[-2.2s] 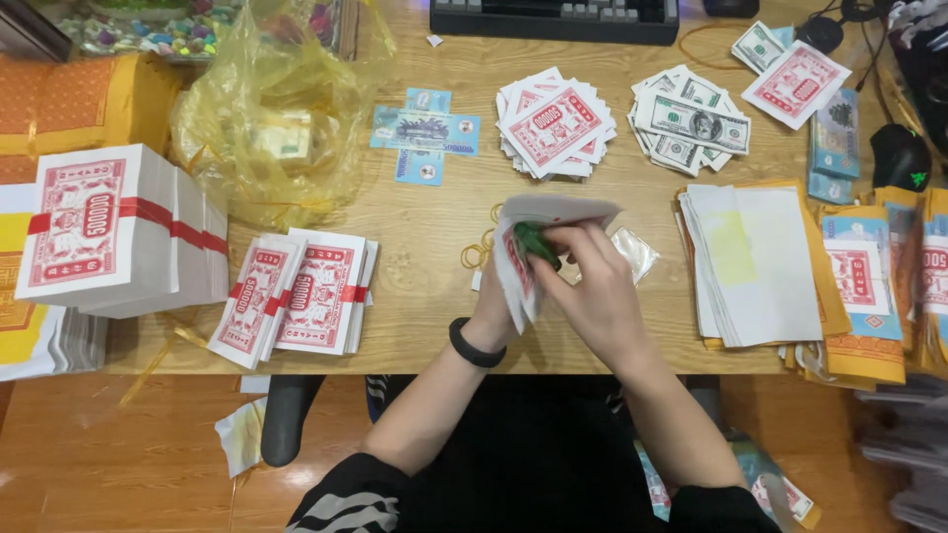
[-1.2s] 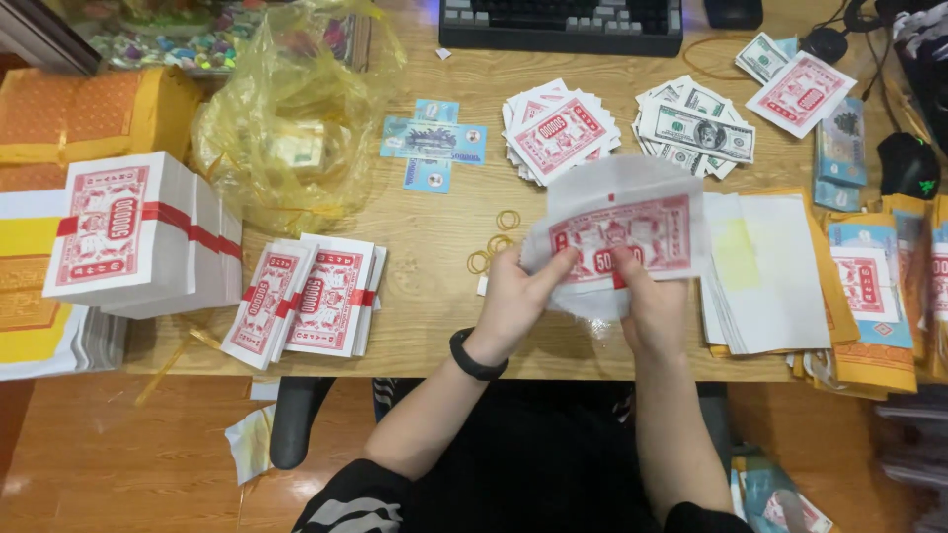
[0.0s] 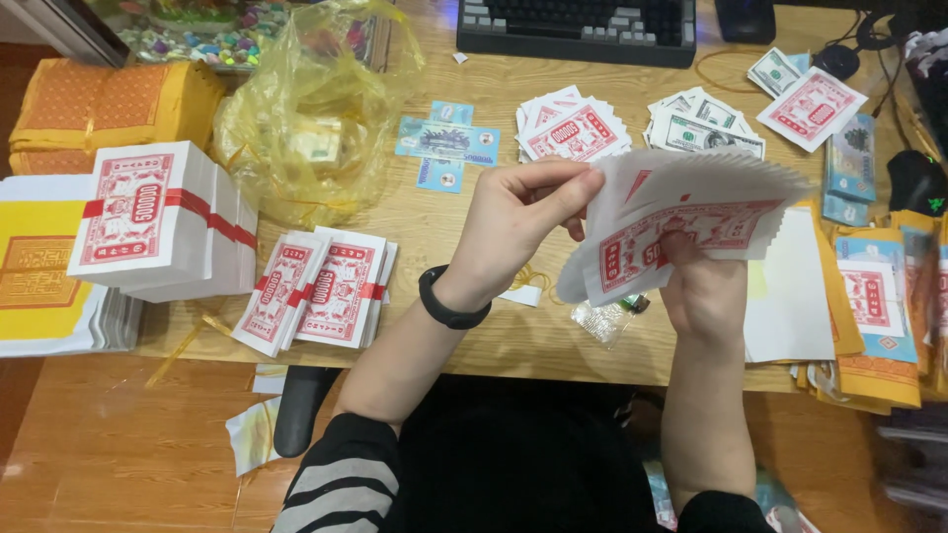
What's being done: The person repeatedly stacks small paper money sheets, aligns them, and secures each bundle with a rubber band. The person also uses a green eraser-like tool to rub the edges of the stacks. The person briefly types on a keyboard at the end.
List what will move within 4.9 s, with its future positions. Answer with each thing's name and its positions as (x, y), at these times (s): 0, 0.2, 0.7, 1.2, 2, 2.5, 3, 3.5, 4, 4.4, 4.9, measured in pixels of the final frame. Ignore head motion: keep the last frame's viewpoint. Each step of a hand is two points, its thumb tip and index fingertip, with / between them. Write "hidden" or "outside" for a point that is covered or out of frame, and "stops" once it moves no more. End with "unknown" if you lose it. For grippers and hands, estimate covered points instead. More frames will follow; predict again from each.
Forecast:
fanned stack of red-and-white paper money: (681, 222) (678, 222) (673, 226) (671, 229) (683, 228) (597, 297) (536, 292) (526, 293) stops
thin batch of red-and-white paper money: hidden hidden hidden hidden hidden (595, 253) (609, 210) (563, 160) (569, 145) stops
black computer mouse: (915, 182) (915, 182) (915, 182) (915, 182) (915, 182) (915, 182) (915, 182) (915, 182) (915, 182) (915, 182) (903, 159)
left hand: (596, 181)/(604, 169) (591, 186)/(604, 174) (585, 193)/(578, 159) (595, 190)/(608, 179) (609, 255)/(628, 219) (564, 288)/(573, 268) (543, 239)/(525, 169) (541, 144)/(537, 131) (538, 102)/(520, 69) (506, 41)/(495, 18) (485, 30)/(465, 9)
right hand: (665, 234)/(695, 182) (666, 234)/(687, 183) (656, 239)/(670, 185) (655, 238)/(663, 190) (653, 243)/(662, 201) (623, 263)/(604, 241) (626, 209)/(636, 194) (593, 186)/(595, 181) (751, 80)/(748, 76) (881, 127)/(926, 127) (870, 145)/(935, 132)

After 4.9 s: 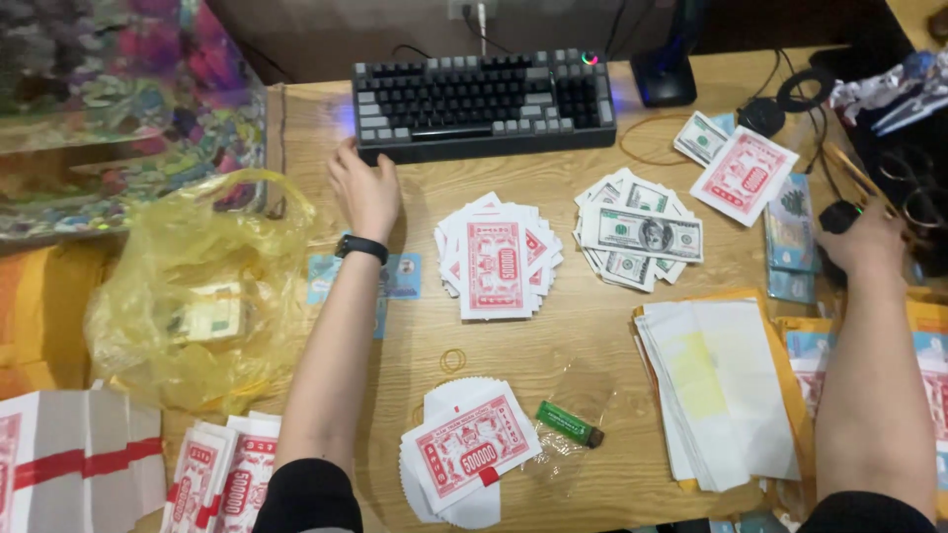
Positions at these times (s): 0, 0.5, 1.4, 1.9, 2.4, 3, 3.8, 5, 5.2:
black computer mouse: (843, 237) (838, 233) (829, 235) (808, 234) (808, 234) hidden hidden hidden hidden
left hand: (379, 159)/(352, 140) (379, 165)/(340, 144) (381, 167)/(347, 141) (442, 145)/(419, 102) (477, 138)/(444, 79) (430, 153)/(415, 108) (409, 145)/(394, 115) (422, 131)/(409, 103) (449, 126)/(437, 103)
right hand: (807, 223)/(871, 202) (816, 226)/(849, 190) (813, 223)/(839, 179) (524, 122)/(520, 91) (491, 110)/(495, 90) (497, 117)/(473, 91) (487, 128)/(467, 105) (461, 123)/(466, 104) (466, 116)/(466, 106)

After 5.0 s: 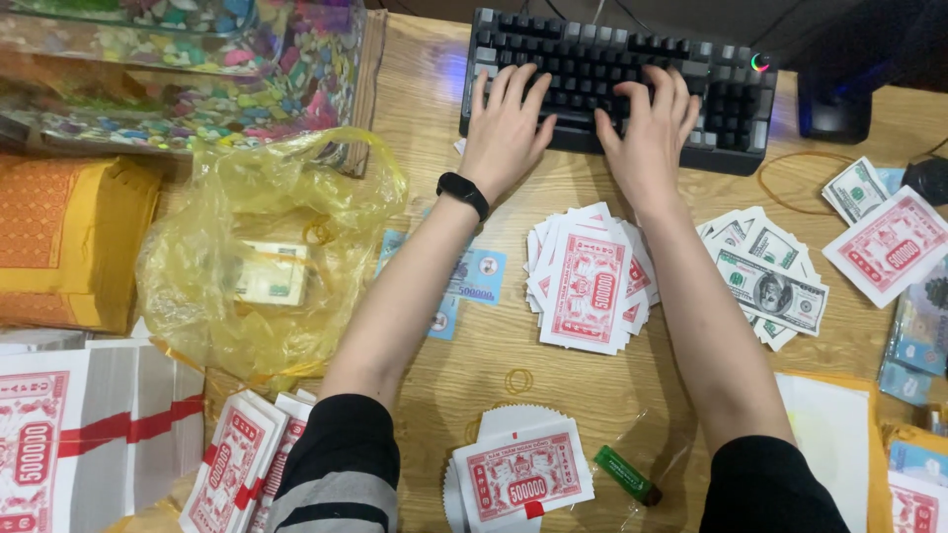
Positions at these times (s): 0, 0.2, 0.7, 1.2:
left hand: (553, 115)/(548, 78) (585, 116)/(580, 84) (538, 99)/(531, 64) (531, 97)/(521, 60)

